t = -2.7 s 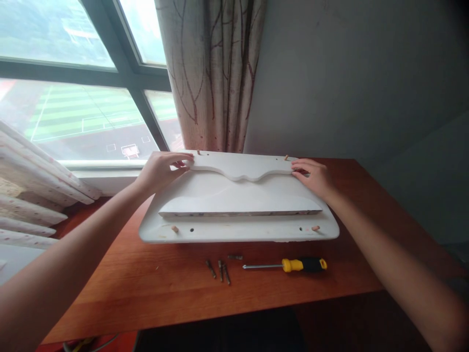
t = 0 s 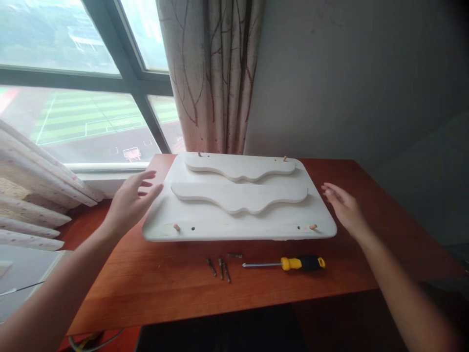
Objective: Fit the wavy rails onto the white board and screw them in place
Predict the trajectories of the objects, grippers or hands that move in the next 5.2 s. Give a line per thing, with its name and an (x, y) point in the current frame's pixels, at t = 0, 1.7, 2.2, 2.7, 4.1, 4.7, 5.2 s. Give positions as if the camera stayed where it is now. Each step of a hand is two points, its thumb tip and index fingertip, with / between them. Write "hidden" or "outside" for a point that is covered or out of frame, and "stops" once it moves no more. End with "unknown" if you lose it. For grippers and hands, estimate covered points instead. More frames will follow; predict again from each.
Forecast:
white board with dowels: (239, 193) (201, 176) stops
yellow and black screwdriver: (288, 264) (288, 264) (288, 264) (288, 264) (288, 262) (266, 238) (236, 229)
bunch of metal screws: (223, 267) (223, 267) (223, 267) (223, 267) (234, 258) (180, 237) (167, 237)
right hand: (326, 190)/(321, 183) (276, 173)/(274, 170) (284, 179)/(282, 175) (314, 228)/(309, 221) (297, 267)/(290, 260) (273, 242)/(268, 236) (241, 231)/(237, 225)

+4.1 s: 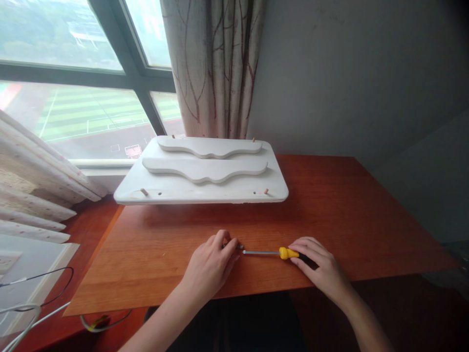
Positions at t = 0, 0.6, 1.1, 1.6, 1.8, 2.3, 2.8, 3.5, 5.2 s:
yellow and black screwdriver: (287, 253) (266, 230) (236, 222) stops
bunch of metal screws: (234, 247) (183, 228) (172, 227) (166, 224) stops
left hand: (236, 252)/(237, 246) (184, 226)/(185, 226) (174, 229)/(177, 219) (215, 247)/(225, 235) (222, 244)/(235, 232) (227, 239)/(231, 239) (225, 241)/(234, 234) stops
right hand: (295, 258)/(288, 251) (273, 234)/(267, 228) (241, 224)/(238, 218) (248, 228)/(243, 216) (248, 226)/(243, 214) (243, 233)/(239, 229) (238, 245)/(228, 224) (247, 314)/(231, 302) unknown

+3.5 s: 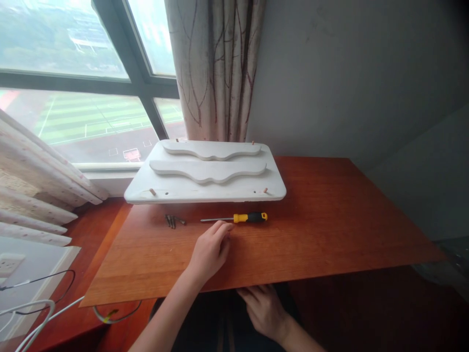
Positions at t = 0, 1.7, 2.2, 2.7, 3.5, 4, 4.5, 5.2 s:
white tissue: hidden hidden hidden hidden (255, 267) (250, 252) (266, 224) (279, 190)

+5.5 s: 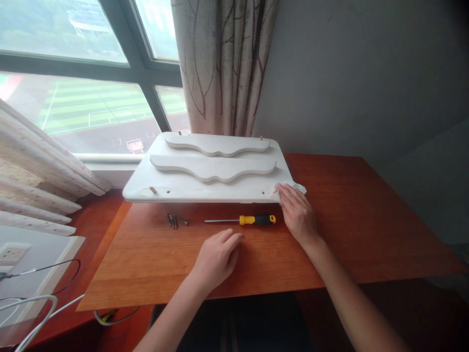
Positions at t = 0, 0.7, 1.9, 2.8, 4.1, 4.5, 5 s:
white board with dowels: (212, 169) (212, 169) hidden (234, 174) (256, 178) stops
white tissue: (289, 192) (286, 201) (261, 191) (237, 196) (225, 200) (215, 214) (191, 204)
right hand: (283, 202)/(275, 190) (287, 209)/(276, 203) (258, 207)/(252, 187) (226, 218)/(223, 194) (213, 216)/(206, 202) (214, 224)/(204, 220) (179, 220)/(181, 201)

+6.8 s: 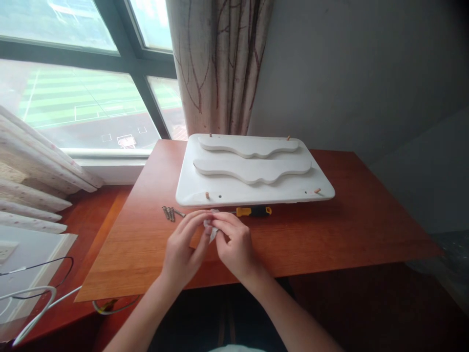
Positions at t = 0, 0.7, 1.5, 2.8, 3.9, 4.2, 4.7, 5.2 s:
yellow and black screwdriver: (240, 211) (240, 211) (240, 211) (240, 211) hidden hidden (242, 209) (245, 225)
white tissue: (212, 230) (216, 231) (223, 236) hidden hidden hidden hidden hidden
left hand: (206, 228)/(210, 215) (219, 225)/(217, 217) (219, 234)/(226, 228) (235, 271)/(240, 275) (202, 229)/(213, 218) (215, 227)/(222, 208) (216, 227)/(226, 219) (207, 233)/(223, 229)
right hand: (221, 228)/(205, 224) (226, 238)/(213, 225) (228, 237)/(224, 240) (260, 218)/(250, 214) (241, 217)/(243, 204) (240, 220)/(242, 202) (250, 230)/(248, 211) (254, 228)/(248, 220)

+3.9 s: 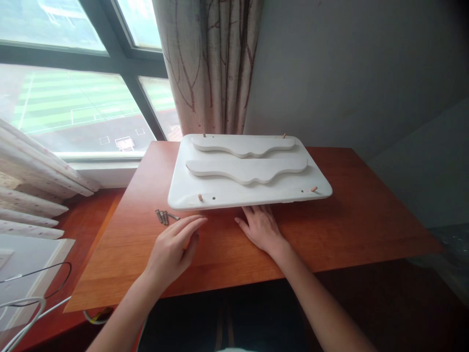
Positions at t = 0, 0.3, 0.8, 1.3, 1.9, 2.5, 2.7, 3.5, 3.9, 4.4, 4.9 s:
white wavy rail: (249, 170) (249, 170) (249, 170) (249, 170) (249, 170) (249, 170) (249, 170) (249, 170) (246, 173) (248, 167) (247, 159)
yellow and black screwdriver: hidden hidden (238, 211) (241, 227) stops
left hand: (195, 233)/(207, 222) (210, 230)/(217, 210) (212, 230)/(222, 222) (202, 237)/(218, 232) (206, 236)/(212, 234) (201, 233)/(210, 226) (171, 202)/(169, 193) unknown
right hand: (237, 219)/(239, 205) (236, 221)/(238, 203) (246, 232)/(244, 213) (251, 230)/(244, 222) (248, 235)/(242, 225) (272, 220)/(265, 210) (330, 181)/(329, 172) (323, 189)/(326, 179) (296, 179)/(295, 162) (297, 171)/(296, 164) (295, 167)/(293, 162)

